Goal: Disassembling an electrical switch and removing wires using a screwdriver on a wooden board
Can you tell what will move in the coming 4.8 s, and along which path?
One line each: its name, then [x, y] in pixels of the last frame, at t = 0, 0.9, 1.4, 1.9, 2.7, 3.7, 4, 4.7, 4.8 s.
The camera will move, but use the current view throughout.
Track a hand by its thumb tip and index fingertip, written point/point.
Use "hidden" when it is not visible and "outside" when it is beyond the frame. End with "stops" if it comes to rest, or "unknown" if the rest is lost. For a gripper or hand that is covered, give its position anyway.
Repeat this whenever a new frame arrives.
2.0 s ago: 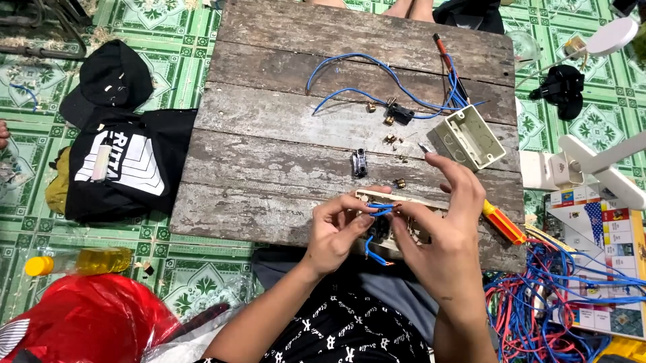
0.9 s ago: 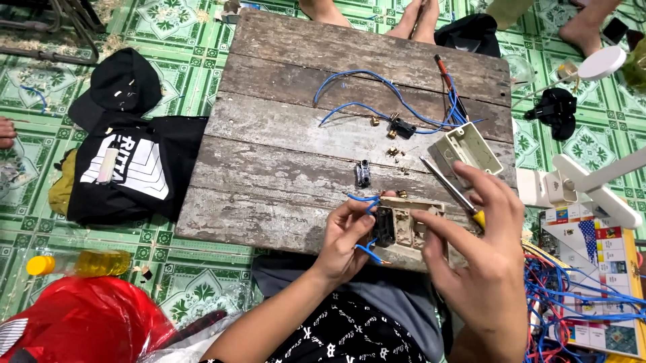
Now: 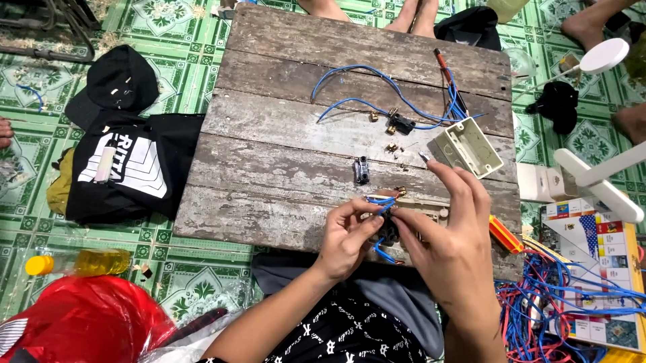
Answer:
cream switch plate with short blue wires: [408, 224] [356, 177] [335, 162] [335, 156] [333, 152] [394, 239] [398, 242] [393, 250] [390, 250]
left hand: [380, 220]/[380, 213] [353, 200]/[367, 190] [328, 171]/[344, 169] [315, 163]/[339, 169] [323, 170]/[336, 168] [375, 233]/[381, 228] [382, 232]/[388, 227] [382, 240]/[386, 234] [372, 237]/[375, 230]
right hand: [395, 215]/[395, 210] [424, 221]/[424, 219] [437, 224]/[437, 221] [437, 224]/[437, 221] [432, 225]/[433, 221] [419, 248]/[396, 237] [396, 261]/[393, 238] [391, 248]/[392, 236] [383, 261]/[376, 228]

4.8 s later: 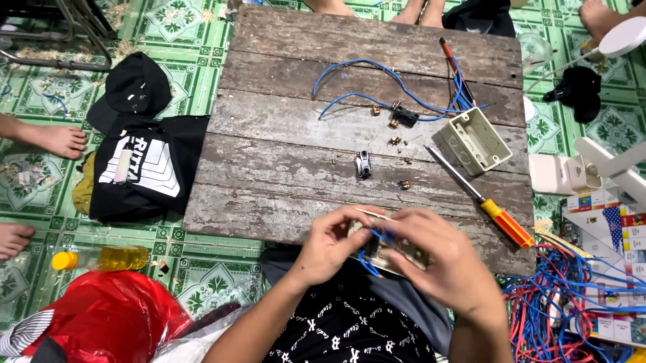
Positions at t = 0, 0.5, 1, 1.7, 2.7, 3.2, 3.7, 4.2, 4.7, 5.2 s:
cream switch plate with short blue wires: [388, 245] [330, 224] [362, 249] [416, 246] [415, 235] [414, 225] [413, 222] [401, 217] [396, 218] [400, 223]
left hand: [369, 233]/[373, 225] [307, 207]/[304, 199] [340, 214]/[335, 211] [386, 231]/[388, 228] [395, 225]/[396, 220] [402, 217]/[402, 217] [404, 208]/[405, 207] [389, 207]/[387, 205] [379, 209]/[374, 207] [370, 210]/[370, 205]
right hand: [380, 257]/[373, 224] [337, 164]/[340, 162] [360, 164]/[361, 164] [411, 229]/[406, 221] [416, 231]/[413, 218] [416, 220]/[415, 210] [417, 219]/[420, 217] [406, 215]/[400, 205] [400, 218]/[393, 207] [503, 206]/[509, 188]

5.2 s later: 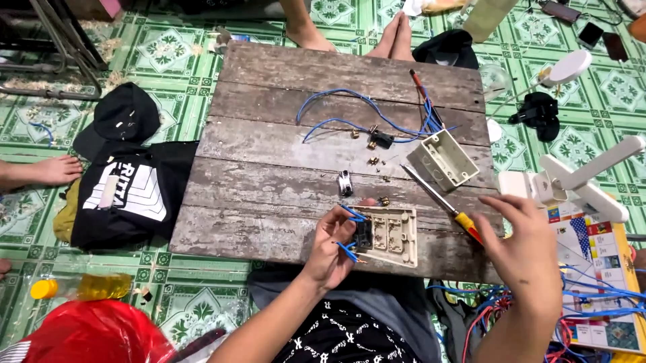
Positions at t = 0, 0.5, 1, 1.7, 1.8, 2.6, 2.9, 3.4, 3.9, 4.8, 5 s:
cream switch plate with short blue wires: [382, 235] [380, 235] [391, 247] [396, 252] stops
red and yellow screwdriver: [462, 219] [486, 227] [572, 307] [500, 274] [500, 274] [502, 267] [498, 262] [497, 266] [497, 257] stops
left hand: [353, 223]/[353, 219] [353, 222]/[354, 217] [365, 230]/[366, 223] [371, 235]/[366, 227] stops
right hand: [474, 216]/[479, 199] [501, 241]/[514, 232] outside/[612, 317] [583, 304]/[567, 284] [578, 301]/[566, 282] [600, 312]/[632, 289] [623, 320]/[609, 259] [583, 301]/[622, 283] [571, 280]/[630, 267] [569, 279]/[630, 272] [568, 287]/[630, 258]

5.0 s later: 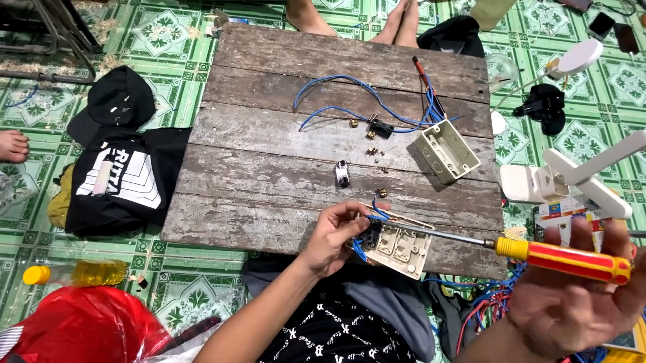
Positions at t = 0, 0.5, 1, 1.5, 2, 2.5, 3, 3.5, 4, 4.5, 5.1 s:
right hand: [575, 283]/[645, 255] [576, 284]/[638, 276] [578, 296]/[632, 279] [569, 273]/[642, 261] [569, 267]/[636, 266] [584, 284]/[630, 271] [594, 278]/[637, 258] [588, 282]/[634, 257] [580, 270]/[629, 271] [587, 277]/[632, 268] [589, 283]/[626, 267]

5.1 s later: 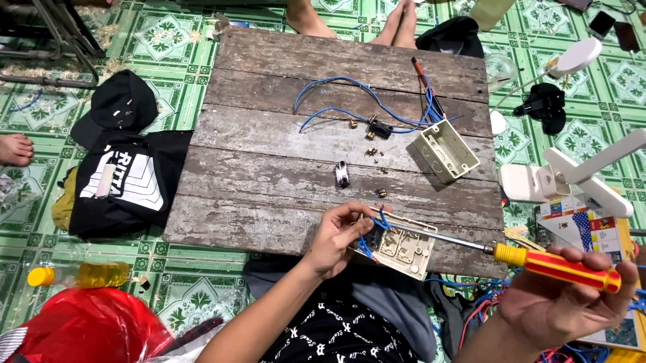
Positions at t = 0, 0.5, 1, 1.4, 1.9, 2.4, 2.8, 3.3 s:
cream switch plate with short blue wires: [398, 244] [399, 246] [398, 249] [398, 247] [400, 248] [389, 237] [342, 226] [338, 223]
red and yellow screwdriver: [501, 252] [501, 253] [502, 256] [501, 254] [502, 256] [545, 266] [472, 214] [445, 203]
left hand: [373, 224]/[373, 217] [372, 225]/[373, 216] [372, 227]/[374, 220] [372, 226]/[374, 218] [373, 226]/[376, 220] [365, 218]/[367, 209] [334, 220]/[335, 215] [321, 208]/[325, 204]
right hand: [586, 283]/[623, 267] [576, 287]/[627, 274] [572, 282]/[617, 266] [571, 282]/[604, 264] [569, 285]/[607, 265] [631, 304]/[630, 273] [494, 235]/[526, 244] [432, 205]/[440, 204]

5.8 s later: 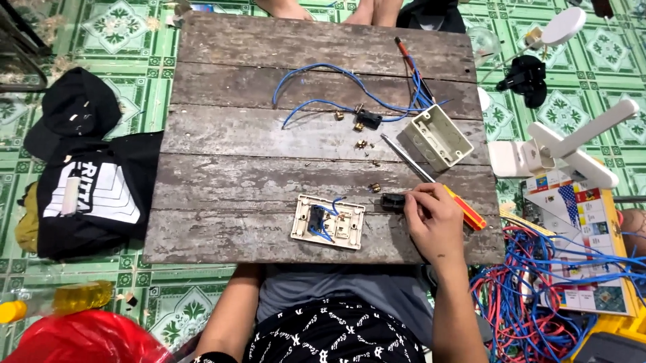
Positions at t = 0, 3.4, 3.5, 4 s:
right hand: [409, 195]/[403, 198] [378, 159]/[379, 154] [395, 175]/[390, 178] [381, 207]/[384, 198]

